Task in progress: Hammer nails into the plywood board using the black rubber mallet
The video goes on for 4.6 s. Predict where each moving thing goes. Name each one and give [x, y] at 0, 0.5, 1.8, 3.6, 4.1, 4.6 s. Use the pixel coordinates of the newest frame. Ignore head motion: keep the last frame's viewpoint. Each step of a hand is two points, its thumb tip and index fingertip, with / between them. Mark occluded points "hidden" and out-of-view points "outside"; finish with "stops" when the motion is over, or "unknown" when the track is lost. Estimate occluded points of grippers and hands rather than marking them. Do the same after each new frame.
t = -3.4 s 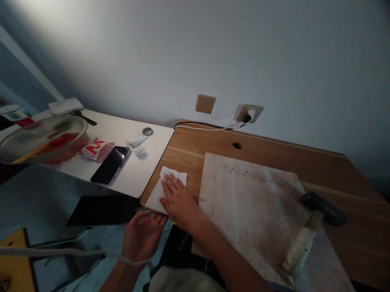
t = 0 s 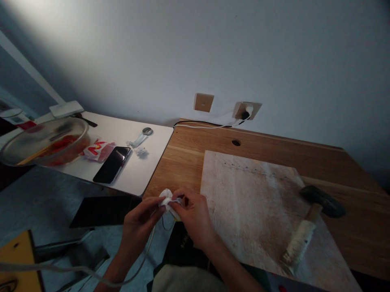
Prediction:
white paper tissue: [168, 199] [177, 194] [140, 146] stops
red and white plastic packet: [99, 150] [99, 150] [99, 150] [104, 142] [139, 195] outside
left hand: [165, 209]/[164, 202] [175, 196]/[174, 193] [142, 139]/[141, 139] [104, 151]/[109, 146] unknown
right hand: [170, 202]/[169, 202] [179, 196]/[174, 194] [174, 231]/[165, 224] [187, 244]/[181, 235] unknown

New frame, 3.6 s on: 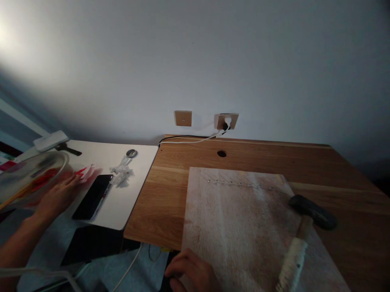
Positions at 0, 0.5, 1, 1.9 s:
red and white plastic packet: [84, 174] [117, 234] outside outside

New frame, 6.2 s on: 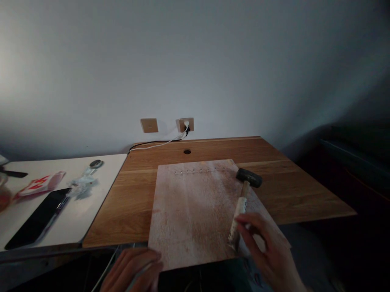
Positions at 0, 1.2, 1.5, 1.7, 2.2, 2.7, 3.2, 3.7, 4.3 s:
small metal nail: [208, 170] [215, 167] [214, 169] [214, 168] [206, 179] [211, 180] hidden hidden hidden
small metal nail: [175, 173] [180, 169] [179, 170] [179, 170] [179, 170] [180, 170] [179, 171] [192, 180] hidden
right hand: [243, 228]/[237, 226] [218, 168]/[214, 168] [214, 169]/[215, 172] [215, 167]/[214, 172] [207, 180]/[203, 182] [206, 168]/[210, 171] [205, 178]/[203, 180] [201, 170]/[200, 172] [194, 171]/[195, 173]

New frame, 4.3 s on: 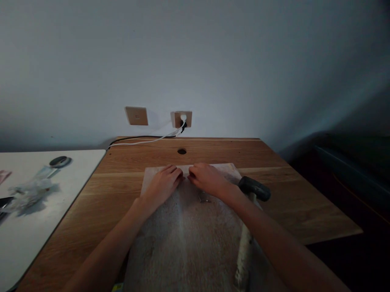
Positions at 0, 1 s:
left hand: [180, 178]/[182, 179] [171, 198]/[177, 195]
right hand: [190, 177]/[191, 179] [268, 225]/[261, 220]

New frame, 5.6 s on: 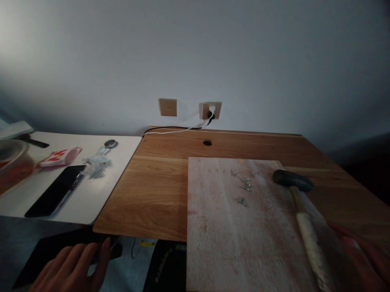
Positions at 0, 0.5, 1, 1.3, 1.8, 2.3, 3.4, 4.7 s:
small metal nail: hidden hidden hidden hidden hidden hidden [232, 169] [248, 161]

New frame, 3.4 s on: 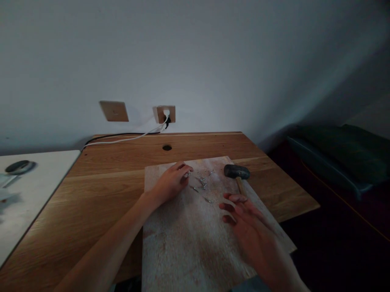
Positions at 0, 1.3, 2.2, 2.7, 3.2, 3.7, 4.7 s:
black rubber mallet: [241, 188] [241, 188] [241, 188] [237, 198] [252, 195] [250, 192] [246, 184]
small metal nail: [190, 174] [204, 162] [194, 164] [210, 168] stops
left hand: [184, 178]/[191, 174] [200, 166]/[205, 165] [193, 168]/[196, 165] [208, 170]/[210, 171] [205, 169]/[211, 169] [210, 170]/[212, 170] [209, 172]/[214, 161]
right hand: [237, 206]/[230, 202] [254, 203]/[249, 197] [244, 208]/[241, 199] [235, 209]/[235, 191] [248, 202]/[243, 203] [244, 198]/[242, 197] [241, 194]/[236, 187]

